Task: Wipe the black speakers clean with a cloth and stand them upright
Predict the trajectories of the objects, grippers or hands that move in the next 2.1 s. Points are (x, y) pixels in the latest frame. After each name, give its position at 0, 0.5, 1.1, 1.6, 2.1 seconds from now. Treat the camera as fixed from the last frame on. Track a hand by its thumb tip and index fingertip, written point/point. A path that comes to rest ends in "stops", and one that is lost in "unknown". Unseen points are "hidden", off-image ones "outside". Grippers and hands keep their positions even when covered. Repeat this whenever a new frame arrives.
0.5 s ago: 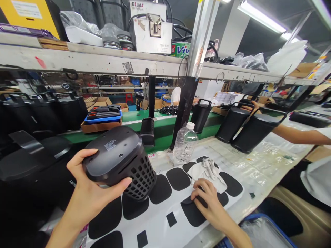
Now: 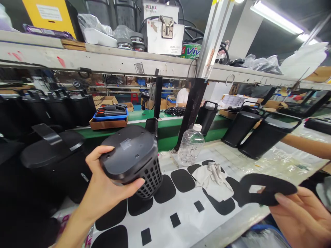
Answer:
black speaker with grille: (134, 163) (151, 191) (162, 211) (168, 207) (167, 205)
black adhesive pad with square cutout: (198, 203) (196, 179) (196, 202) (189, 207) (189, 207)
left hand: (140, 175)/(113, 148) (164, 227)/(135, 167) outside/(141, 166) (175, 245)/(139, 163) (173, 241)/(138, 162)

